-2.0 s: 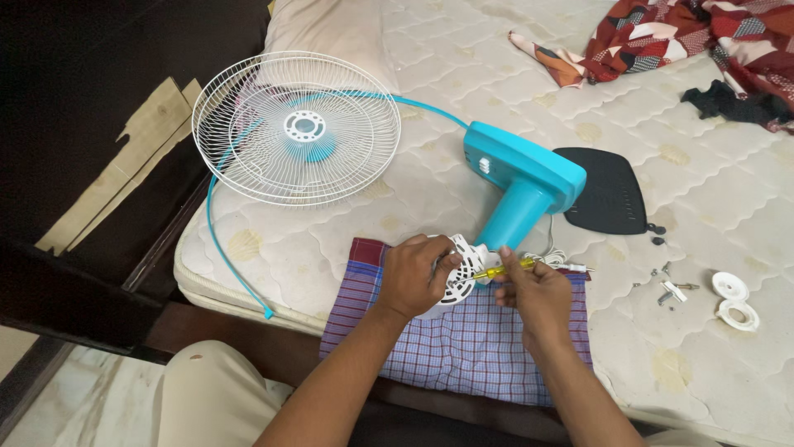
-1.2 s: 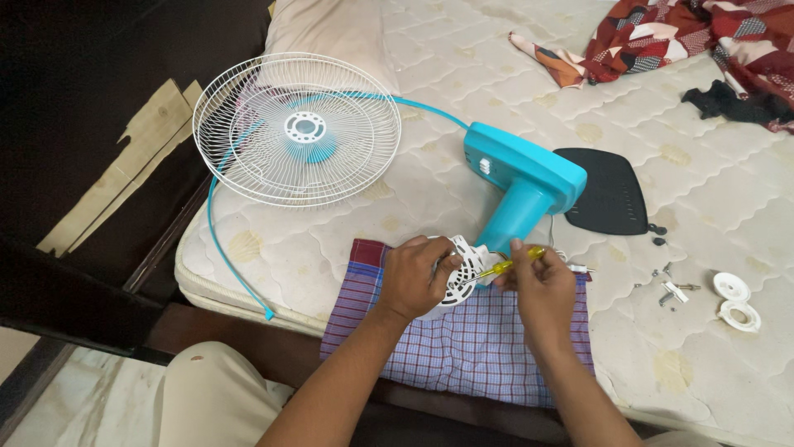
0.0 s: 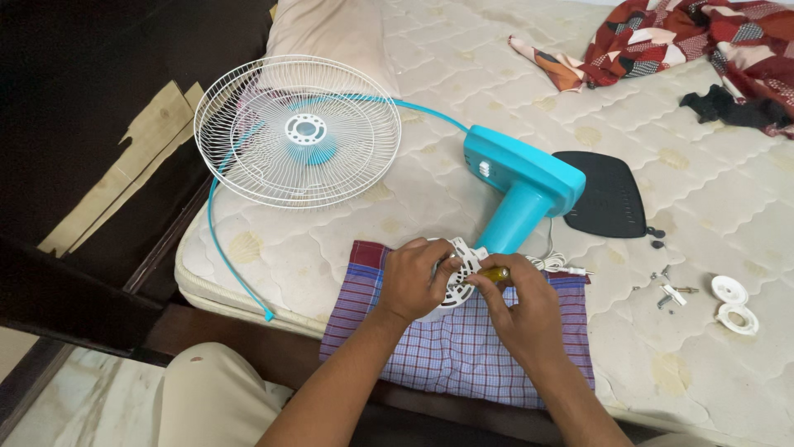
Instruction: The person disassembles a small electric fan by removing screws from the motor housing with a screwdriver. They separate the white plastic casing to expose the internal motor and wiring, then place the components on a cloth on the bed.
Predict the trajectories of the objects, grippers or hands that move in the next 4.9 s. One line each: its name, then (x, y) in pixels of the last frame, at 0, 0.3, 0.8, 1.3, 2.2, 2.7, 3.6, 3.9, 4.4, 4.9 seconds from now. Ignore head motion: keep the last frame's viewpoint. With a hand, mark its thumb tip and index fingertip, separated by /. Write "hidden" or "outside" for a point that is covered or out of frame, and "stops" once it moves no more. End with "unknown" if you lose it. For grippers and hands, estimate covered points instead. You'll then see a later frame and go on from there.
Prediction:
yellow-handled screwdriver: (491, 274) (493, 273) (503, 267) (467, 288) (459, 290) (455, 289) (459, 287) (522, 269) (690, 295) (694, 294)
right hand: (469, 280)/(486, 263) (470, 280)/(484, 259) (500, 263)/(514, 228) (453, 296)/(462, 283) (455, 302)/(459, 280) (455, 299)/(459, 277) (451, 298)/(455, 273) (505, 267)/(505, 258) (655, 301)/(664, 298) (668, 292)/(668, 294)

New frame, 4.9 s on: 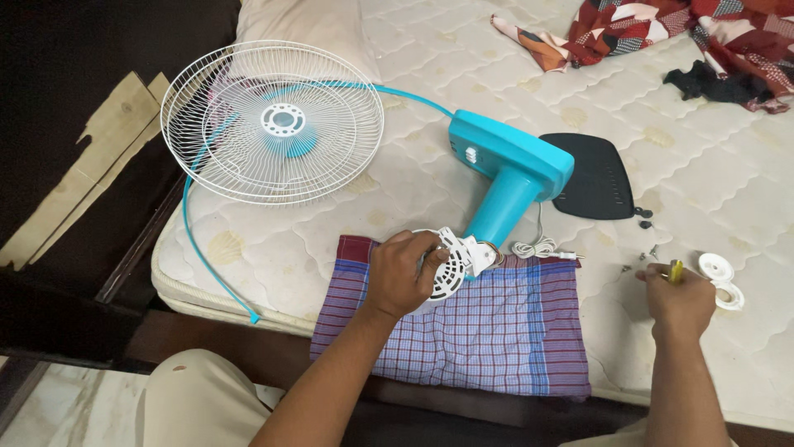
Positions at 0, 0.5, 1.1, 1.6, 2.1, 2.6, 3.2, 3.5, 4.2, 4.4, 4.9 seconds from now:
yellow-handled screwdriver: (675, 272) (558, 278) (479, 275) (488, 280) (502, 271) (485, 260) (463, 261) stops
white slotted fan motor housing: (440, 264) (443, 265) (421, 275) (426, 277) (430, 279) stops
left hand: (448, 248)/(440, 245) (448, 250)/(440, 245) (429, 320)/(411, 261) (433, 321)/(409, 261) (437, 339)/(423, 252) (435, 341)/(423, 254) (435, 345)/(424, 257) (436, 345)/(425, 258) (436, 343)/(424, 255) (437, 343)/(425, 247) (437, 344)/(424, 244)
right hand: (650, 271)/(649, 273) (571, 239)/(544, 251) (457, 279)/(456, 270) (475, 283)/(489, 269) (499, 268)/(503, 262) (469, 259)/(511, 238) (456, 258)/(477, 232) stops

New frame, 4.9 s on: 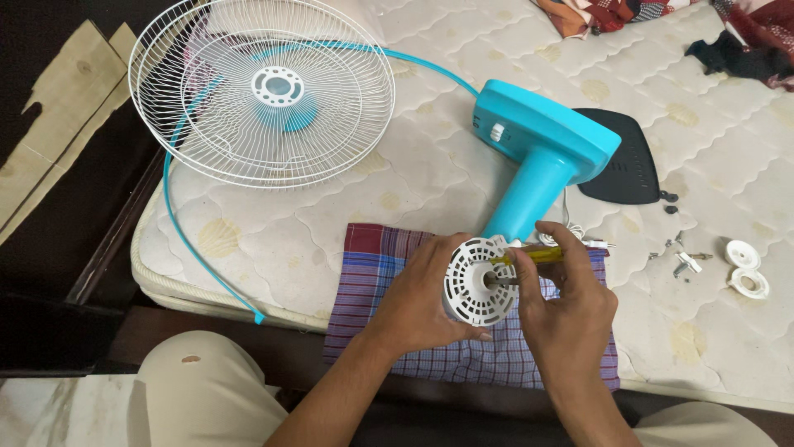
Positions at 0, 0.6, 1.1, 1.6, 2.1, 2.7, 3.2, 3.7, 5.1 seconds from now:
yellow-handled screwdriver: (528, 256) (524, 257) (523, 259) (519, 251) (515, 255) (516, 251) (510, 247) stops
right hand: (515, 254)/(542, 225) (515, 256)/(535, 228) (515, 261)/(529, 222) (512, 249)/(536, 214) (520, 254)/(527, 224) (523, 255)/(544, 220) (514, 252)/(528, 218) (512, 255)/(523, 219) (498, 258)/(510, 217)

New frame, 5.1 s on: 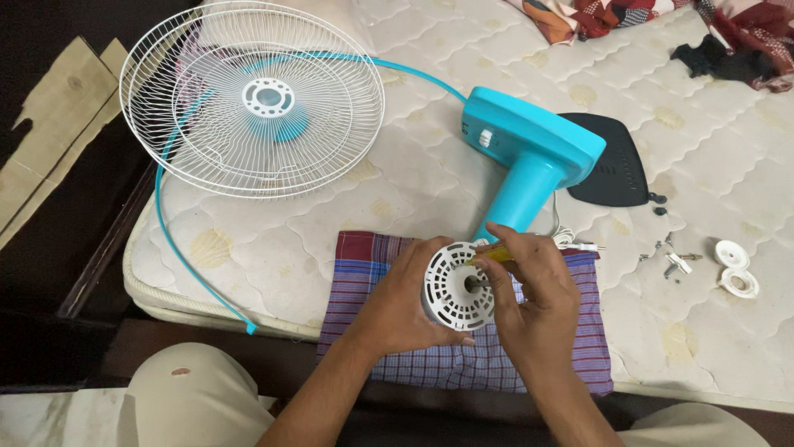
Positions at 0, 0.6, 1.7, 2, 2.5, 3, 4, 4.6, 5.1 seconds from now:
left hand: (475, 348)/(455, 241) (467, 314)/(449, 243) (460, 301)/(447, 241) (462, 299)/(448, 240) (460, 298)/(446, 240) (461, 301)/(447, 240) (454, 292)/(443, 246) (441, 274)/(437, 253) (440, 276)/(437, 254)
right hand: (482, 262)/(491, 221) (498, 260)/(504, 222) (483, 263)/(493, 223) (495, 260)/(499, 217) (494, 254)/(509, 217) (493, 257)/(506, 218) (489, 258)/(500, 216) (487, 260)/(487, 226) (471, 268)/(484, 229)

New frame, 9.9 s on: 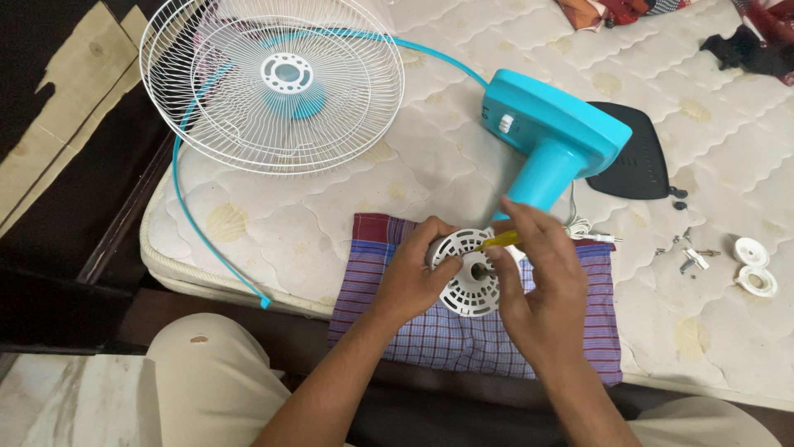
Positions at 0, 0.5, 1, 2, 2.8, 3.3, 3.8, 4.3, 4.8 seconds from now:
yellow-handled screwdriver: (499, 240) (506, 241) (498, 244) (506, 243) (495, 242) (492, 243) (492, 241) (496, 241) (578, 233)
left hand: (459, 261)/(454, 242) (459, 262)/(454, 241) (458, 260)/(456, 240) (458, 259)/(453, 238) (457, 260)/(451, 239) (455, 259)/(452, 242) (456, 260)/(453, 238) (459, 260)/(455, 241) (459, 260)/(461, 224)
right hand: (494, 250)/(505, 203) (515, 243)/(510, 211) (505, 247)/(504, 210) (512, 245)/(523, 202) (495, 250)/(504, 216) (498, 248)/(499, 218) (490, 253)/(493, 216) (496, 251)/(499, 204) (569, 237)/(584, 204)

